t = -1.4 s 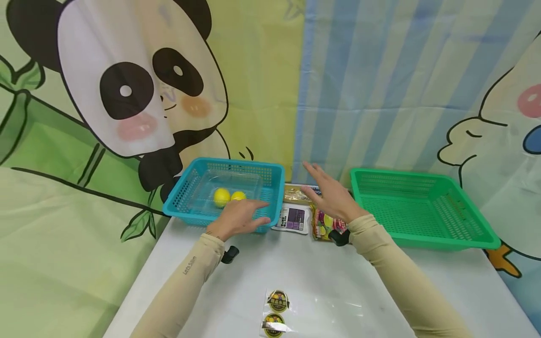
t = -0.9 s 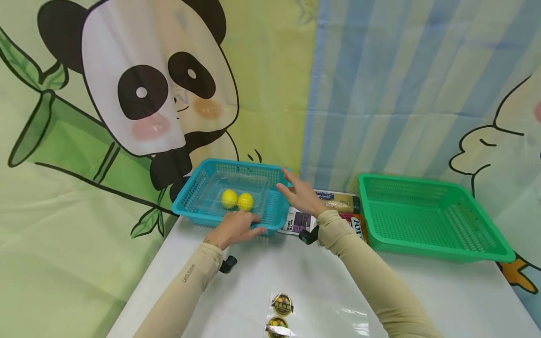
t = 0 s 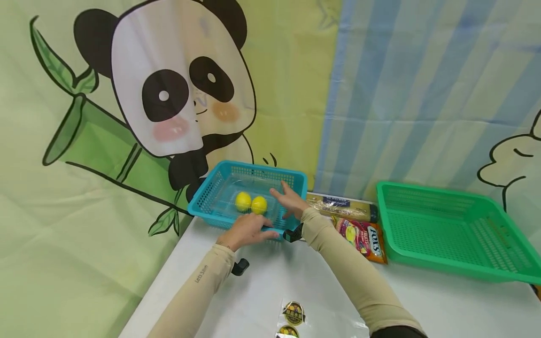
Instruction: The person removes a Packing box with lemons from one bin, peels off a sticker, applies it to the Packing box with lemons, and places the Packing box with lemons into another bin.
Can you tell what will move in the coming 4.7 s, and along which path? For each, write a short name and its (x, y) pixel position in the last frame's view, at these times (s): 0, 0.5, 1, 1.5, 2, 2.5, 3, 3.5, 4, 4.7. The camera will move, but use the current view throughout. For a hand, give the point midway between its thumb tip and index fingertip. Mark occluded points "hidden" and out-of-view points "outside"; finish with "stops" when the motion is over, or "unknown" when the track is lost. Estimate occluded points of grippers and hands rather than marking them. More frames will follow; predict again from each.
clear plastic box with two lemons: (249, 197) (249, 197) (249, 197) (250, 198) (251, 197) (253, 192) (263, 185) (275, 178) (299, 177) (340, 201)
right hand: (274, 185) (271, 190) (270, 192) (272, 193) (276, 190) (280, 185) (292, 178) (307, 174) (335, 174) (379, 198)

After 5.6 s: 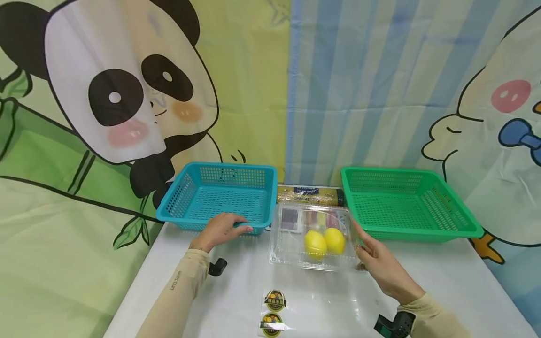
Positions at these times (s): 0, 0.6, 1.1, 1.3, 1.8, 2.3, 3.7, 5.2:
clear plastic box with two lemons: (314, 237) (313, 250) stops
left hand: (248, 227) (248, 227) (248, 228) (248, 227) (248, 225) (253, 255) (269, 290) (275, 296)
right hand: (353, 234) (346, 250) (347, 250) (349, 251) (357, 247) (324, 265) (281, 301) (273, 311)

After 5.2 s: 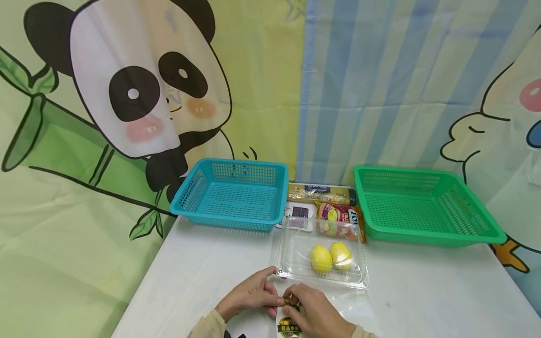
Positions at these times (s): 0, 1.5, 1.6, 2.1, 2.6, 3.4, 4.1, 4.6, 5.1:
round black and gold sticker: (292, 302) (300, 251) (299, 247) (306, 244) (313, 242) (321, 242) stops
left hand: (283, 293) (293, 253) (296, 247) (298, 243) (304, 242) (311, 243) (309, 245) (309, 243) (317, 244)
right hand: (281, 307) (303, 259) (300, 258) (309, 248) (318, 246) (330, 246) (329, 248) (332, 248) (324, 247)

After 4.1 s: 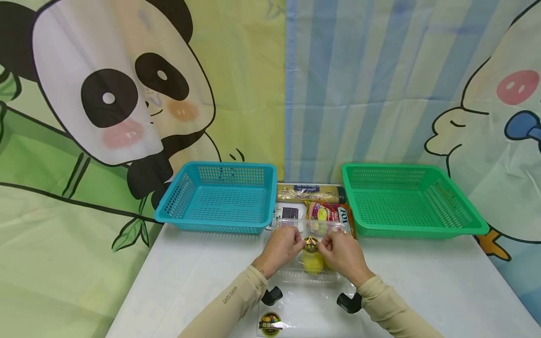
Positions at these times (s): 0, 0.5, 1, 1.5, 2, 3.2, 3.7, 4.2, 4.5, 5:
left hand: (300, 246) (300, 245) (308, 245) (307, 259) (302, 259) (280, 241) stops
right hand: (320, 249) (323, 248) (315, 248) (313, 263) (316, 262) (386, 229) (393, 228) (397, 229) stops

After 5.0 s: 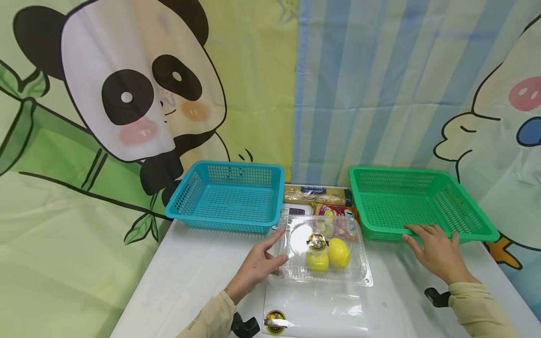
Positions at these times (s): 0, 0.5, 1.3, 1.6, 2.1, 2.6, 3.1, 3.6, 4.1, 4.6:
clear plastic box with two lemons: (324, 249) (335, 229) (363, 192) (380, 183) (401, 178) (407, 185) (413, 192) (415, 196) (411, 199) (409, 201)
round black and gold sticker: (317, 242) (328, 222) (357, 184) (374, 176) (395, 172) (402, 177) (410, 184) (413, 189) (410, 194) (408, 195)
left hand: (285, 243) (293, 225) (322, 185) (339, 175) (362, 172) (372, 178) (381, 183) (385, 188) (384, 192) (382, 194)

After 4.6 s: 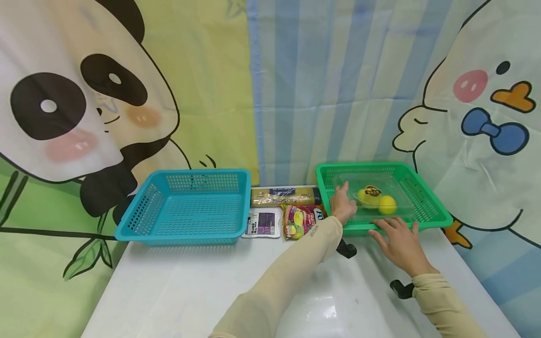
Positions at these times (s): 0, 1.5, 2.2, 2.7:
left hand: (349, 191) (347, 192) (347, 188) (332, 184)

